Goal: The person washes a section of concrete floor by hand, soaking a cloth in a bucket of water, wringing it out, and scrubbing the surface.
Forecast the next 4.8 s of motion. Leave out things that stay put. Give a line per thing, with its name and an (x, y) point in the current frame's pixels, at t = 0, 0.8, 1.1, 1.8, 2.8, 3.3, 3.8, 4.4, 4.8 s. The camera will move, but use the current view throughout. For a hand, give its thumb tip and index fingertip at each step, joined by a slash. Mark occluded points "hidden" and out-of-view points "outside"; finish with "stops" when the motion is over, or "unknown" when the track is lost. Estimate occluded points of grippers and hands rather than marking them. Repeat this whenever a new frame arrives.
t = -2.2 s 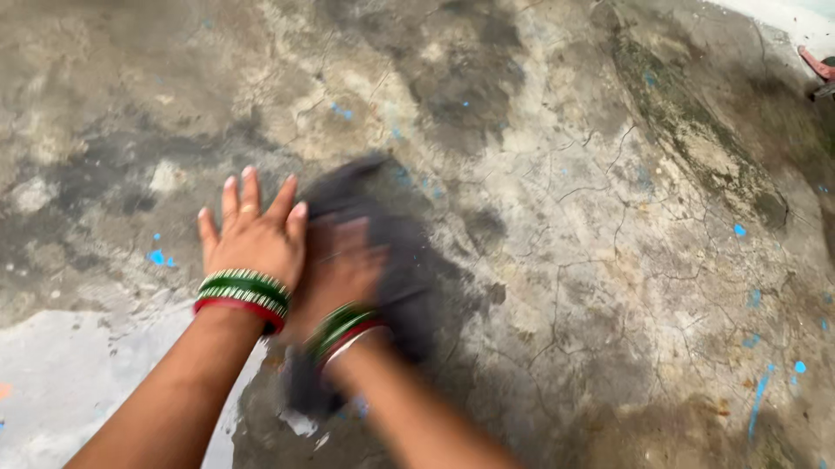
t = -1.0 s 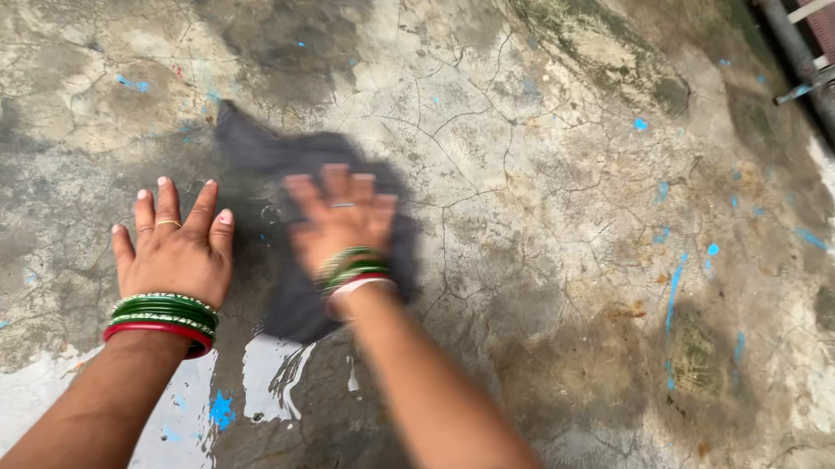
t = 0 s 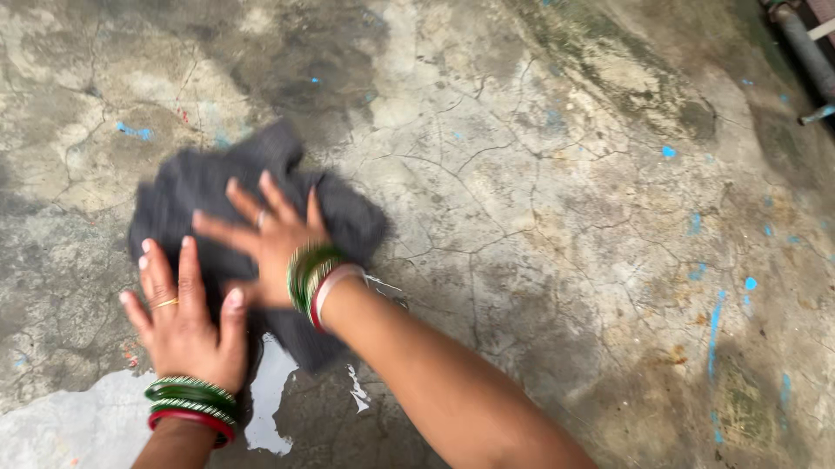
dark grey cloth: (261, 228) (516, 162) (308, 236) (623, 191) (489, 175) outside (268, 232) outside (290, 464)
left hand: (242, 291)/(186, 238) (318, 285)/(257, 244) (311, 312)/(236, 269) (320, 299)/(252, 260) (49, 367)/outside outside outside outside outside
right hand: (225, 304)/(194, 218) (474, 164)/(528, 123) (297, 277)/(281, 205) (600, 191)/(649, 163) (457, 180)/(502, 140) outside (255, 268)/(237, 197) outside outside/(297, 441)

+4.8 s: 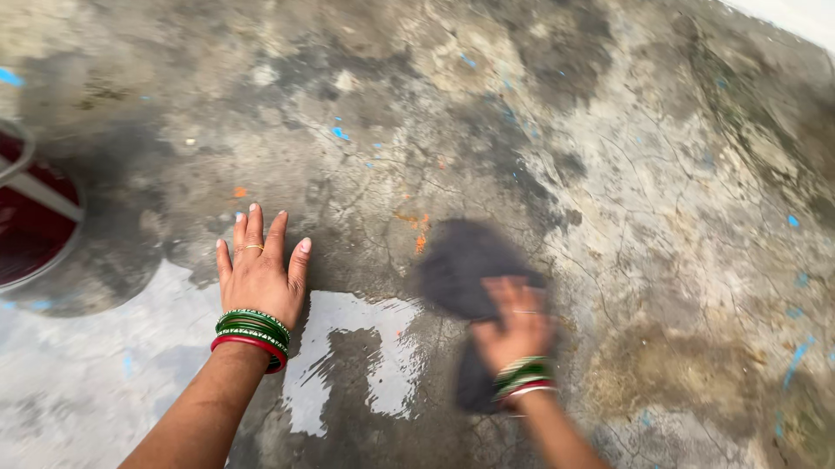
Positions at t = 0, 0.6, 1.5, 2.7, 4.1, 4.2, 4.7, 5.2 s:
dark grey cloth: (485, 297) (383, 224) (554, 211) (525, 170) (589, 351) (615, 386) (364, 237) (542, 235)
left hand: (306, 242)/(280, 213) (334, 201)/(311, 168) (309, 233)/(264, 193) (304, 249)/(259, 198) (330, 302)/(300, 254) (333, 307)/(300, 256) (335, 311)/(303, 260) (329, 319)/(295, 268)
right hand: (477, 330)/(503, 283) (352, 264)/(362, 213) (523, 209)/(557, 184) (496, 165)/(529, 145) (576, 363)/(603, 331) (590, 377)/(628, 367) (336, 281)/(345, 230) (525, 246)/(556, 222)

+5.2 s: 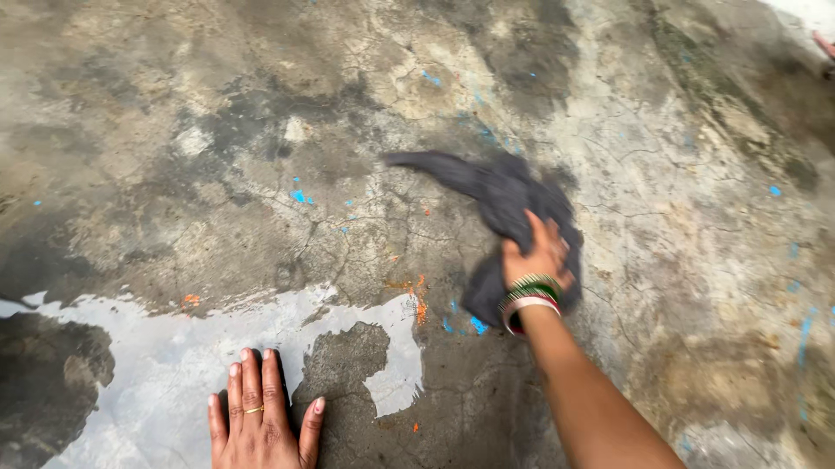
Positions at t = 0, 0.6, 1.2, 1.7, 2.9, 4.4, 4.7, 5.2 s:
dark grey cloth: (519, 228) (406, 385) (402, 393) outside (746, 381) (494, 311) (390, 458) outside
left hand: (318, 398)/(263, 353) (313, 402)/(268, 353) (280, 389)/(224, 342) (414, 450)/(378, 389) (537, 424)/(498, 360) (528, 408)/(486, 358) outside outside
right hand: (505, 244)/(530, 210) (351, 450)/(380, 389) outside/(377, 402) outside (739, 380)/(767, 371) (460, 343)/(472, 275) outside outside

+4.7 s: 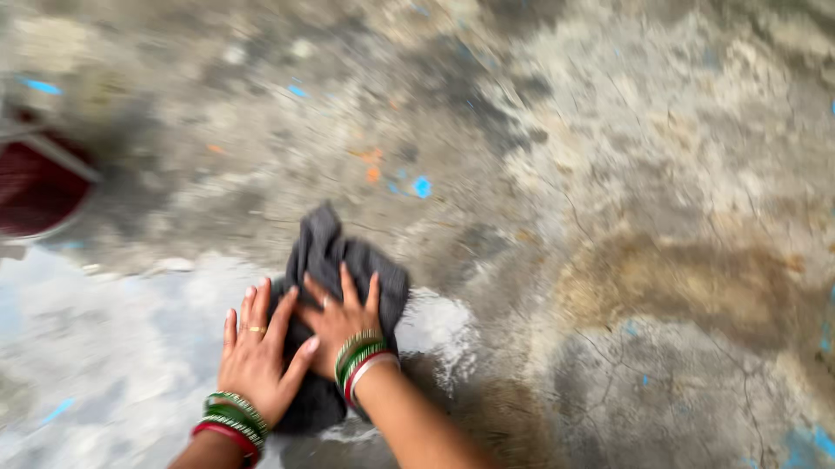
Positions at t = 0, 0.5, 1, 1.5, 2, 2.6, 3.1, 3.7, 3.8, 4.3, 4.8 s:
dark grey cloth: (342, 300) (211, 372) outside outside outside outside outside outside outside outside outside
white and maroon plastic bucket: (39, 176) (39, 176) outside outside outside stops
left hand: (315, 342)/(289, 289) outside outside outside outside outside (36, 299)/(41, 262) outside outside outside (65, 273)/(77, 256)
right hand: (301, 345)/(291, 294) (206, 353)/(192, 307) outside outside outside (30, 258)/(65, 235) (35, 264)/(38, 205) outside unknown

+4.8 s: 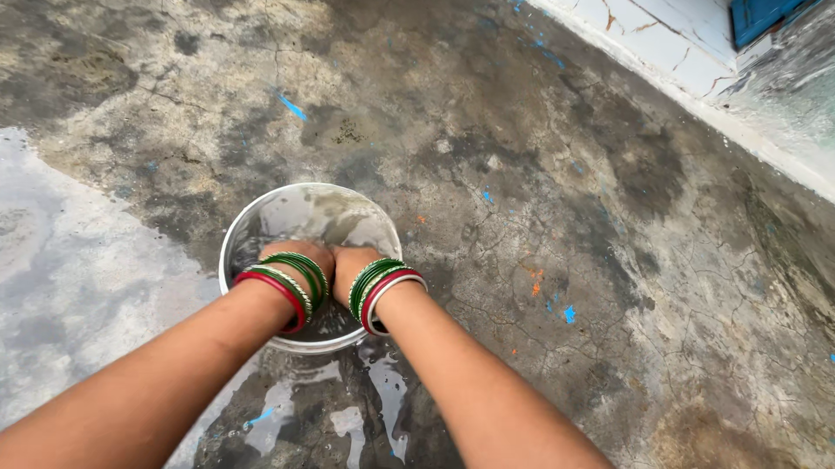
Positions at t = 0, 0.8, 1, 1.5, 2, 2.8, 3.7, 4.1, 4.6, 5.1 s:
dark grey cloth: (351, 227) (326, 276) (323, 282) (332, 256) (341, 223) (339, 157) (368, 201) (356, 204) (367, 222) (377, 221)
left hand: (321, 279)/(319, 265) (311, 258)/(316, 241) (311, 258)/(316, 238) (326, 290)/(330, 267) (342, 207)/(339, 177) (250, 110)/(281, 99) (280, 143)/(329, 145) (277, 135)/(309, 139) (308, 162)/(353, 163) (314, 150)/(354, 168)
right hand: (337, 269)/(335, 261) (360, 222)/(347, 208) (363, 219)/(351, 203) (356, 236)/(343, 211) (320, 252)/(382, 168) (412, 190)/(419, 167) (427, 220)/(401, 200) (395, 268)/(379, 248) (475, 202)/(384, 202) (430, 227)/(420, 208)

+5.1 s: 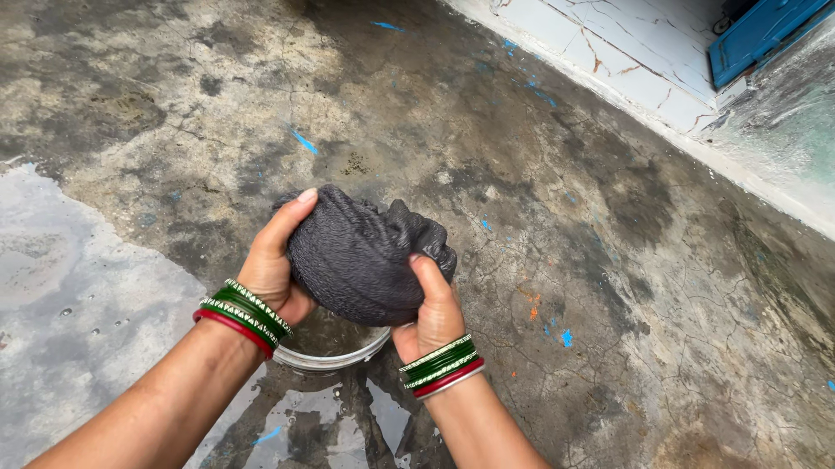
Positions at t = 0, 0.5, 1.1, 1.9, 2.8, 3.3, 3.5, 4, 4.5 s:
dark grey cloth: (365, 254) (344, 271) (337, 274) (370, 285) (368, 253) (360, 265) (368, 261) (446, 246) hidden
left hand: (307, 193)/(344, 208) (344, 212)/(359, 222) (370, 244)/(372, 259) (386, 255)/(381, 245) (394, 291)/(391, 249) (372, 249)/(367, 236) (384, 241)/(377, 224) (408, 225)/(395, 197) (276, 267)/(304, 203)
right hand: (415, 257)/(405, 241) (341, 308)/(350, 268) (314, 352)/(275, 342) (300, 354)/(278, 344) (361, 358)/(351, 349) (316, 343)/(309, 338) (312, 337)/(309, 331) (441, 305)/(427, 299) (349, 321)/(338, 244)

